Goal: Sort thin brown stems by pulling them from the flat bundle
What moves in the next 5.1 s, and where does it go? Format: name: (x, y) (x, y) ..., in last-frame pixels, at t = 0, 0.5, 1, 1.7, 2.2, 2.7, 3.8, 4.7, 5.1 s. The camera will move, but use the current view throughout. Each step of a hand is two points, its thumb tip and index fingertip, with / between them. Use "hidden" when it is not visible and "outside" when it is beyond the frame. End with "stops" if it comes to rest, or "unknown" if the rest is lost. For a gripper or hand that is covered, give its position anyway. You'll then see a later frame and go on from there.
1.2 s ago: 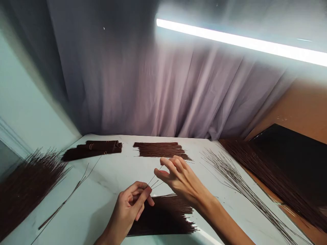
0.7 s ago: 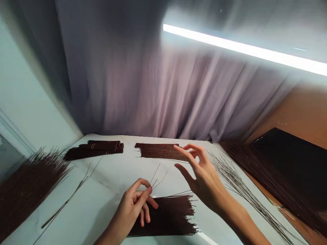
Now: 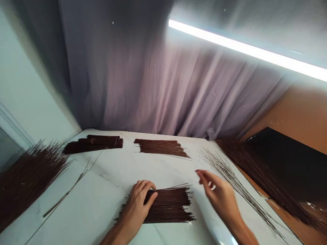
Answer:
thin brown branched stem: (204, 181) (236, 184) (233, 184) hidden hidden hidden hidden hidden hidden
thin brown stem: hidden hidden (158, 190) (157, 179) (154, 178) (149, 176) (151, 178) (162, 192) (161, 187)
left hand: (156, 190)/(157, 192) (152, 188)/(154, 196) (149, 189)/(154, 195) (151, 188)/(159, 185) (152, 181)/(156, 186) (150, 175)/(153, 177) (151, 175)/(153, 188) (165, 189)/(164, 207) (164, 187)/(161, 204)
right hand: (199, 176)/(197, 178) (233, 179)/(231, 180) (232, 182)/(231, 183) (168, 151)/(169, 146) (170, 150)/(171, 148) (180, 185)/(178, 183) (167, 191)/(162, 188) (173, 206)/(173, 216) (178, 187)/(171, 186)

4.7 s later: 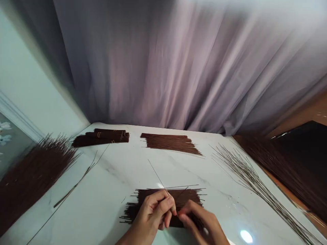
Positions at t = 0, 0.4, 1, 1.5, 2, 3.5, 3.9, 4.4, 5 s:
thin brown stem: (170, 195) (169, 192) (176, 207) (170, 195) (168, 202) (181, 220) (177, 214) (176, 209) (177, 214)
left hand: (173, 194)/(173, 213) (173, 192)/(169, 209) (180, 210)/(179, 233) (172, 192)/(174, 211) (177, 204)/(171, 213) (183, 224)/(179, 230) (182, 215)/(175, 221) (181, 212)/(171, 218) (181, 215)/(171, 220)
right hand: (183, 213)/(183, 223) (190, 195)/(181, 193) (182, 187)/(181, 193) (190, 208)/(189, 215) (192, 215)/(187, 220) (202, 212)/(184, 200) (202, 205)/(188, 201) (211, 190)/(207, 198) (214, 190)/(208, 196)

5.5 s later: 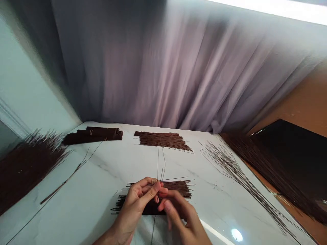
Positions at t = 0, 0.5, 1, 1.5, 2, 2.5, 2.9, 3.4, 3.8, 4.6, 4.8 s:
thin brown stem: (158, 187) (228, 165) (237, 173) hidden hidden hidden hidden hidden hidden hidden hidden
thin brown stem: hidden hidden hidden (159, 179) (155, 171) (153, 173) (155, 177) (154, 179) (153, 178) (156, 180) (163, 200)
left hand: (163, 180)/(164, 189) (153, 184)/(158, 186) (152, 181)/(155, 188) (151, 180)/(155, 189) (151, 175)/(156, 178) (152, 174)/(154, 181) (155, 177)/(156, 184) (156, 175)/(157, 184) (154, 175)/(154, 184) (157, 178)/(155, 190) (164, 201)/(160, 212)
right hand: (167, 200)/(162, 199) (226, 164)/(226, 164) (232, 163)/(235, 154) (168, 142)/(169, 138) (177, 143)/(173, 141) (180, 143)/(177, 143) (176, 189)/(173, 191) (172, 195)/(168, 196) (171, 195)/(168, 197) (173, 191)/(174, 200) (173, 184)/(173, 195)

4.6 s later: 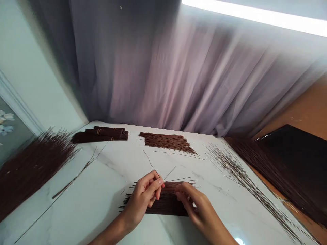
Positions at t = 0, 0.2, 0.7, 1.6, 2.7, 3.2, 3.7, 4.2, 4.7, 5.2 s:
thin brown stem: (163, 180) (171, 199) (167, 187) (178, 206) (172, 197) (169, 195) (173, 199) (174, 202) (176, 206) (166, 185)
left hand: (164, 178)/(163, 189) (173, 200)/(168, 211) (166, 184)/(163, 195) (179, 209)/(174, 219) (174, 197)/(168, 206) (172, 196)/(166, 204) (173, 199)/(167, 207) (174, 201)/(167, 209) (175, 205)/(169, 215) (166, 179)/(165, 194)
right hand: (179, 192)/(180, 201) (180, 184)/(180, 195) (176, 203)/(180, 215) (186, 187)/(183, 192) (195, 184)/(196, 191) (197, 183)/(194, 181) (193, 189)/(180, 184) (191, 191)/(183, 185) (212, 190)/(213, 198) (173, 209)/(168, 223)

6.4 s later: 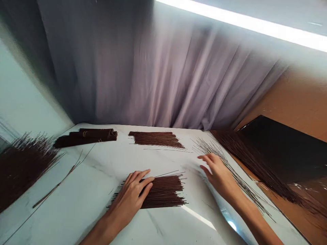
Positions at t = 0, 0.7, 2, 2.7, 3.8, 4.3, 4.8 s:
thin brown stem: (158, 176) (155, 176) (158, 169) (153, 164) (167, 190) (166, 192) (161, 177)
left hand: (150, 182)/(157, 179) (151, 177)/(156, 178) (154, 171)/(158, 176) (154, 161)/(155, 171) (173, 193)/(167, 210) (172, 194)/(166, 207) (163, 172)/(162, 185)
right hand: (203, 164)/(199, 159) (179, 161)/(179, 165) (186, 164)/(184, 169) (170, 178)/(168, 182) (181, 174)/(178, 179) (174, 176)/(175, 184) (175, 185)/(179, 194)

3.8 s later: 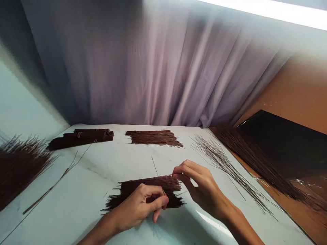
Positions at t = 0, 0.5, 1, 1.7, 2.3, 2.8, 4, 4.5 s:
thin brown stem: (163, 193) (162, 195) (157, 179) (157, 178) (163, 187) (163, 192) (154, 183) (153, 193)
left hand: (170, 195)/(163, 214) (168, 197)/(162, 211) (159, 174)/(159, 187) (158, 175)/(157, 190) (167, 189)/(163, 204) (167, 190)/(163, 207) (162, 181)/(158, 188) (162, 191)/(157, 196)
right hand: (177, 175)/(175, 181) (171, 177)/(172, 186) (172, 187)/(177, 196) (171, 186)/(176, 192) (181, 175)/(177, 179) (176, 183)/(180, 191) (176, 184)/(178, 188) (183, 176)/(182, 180)

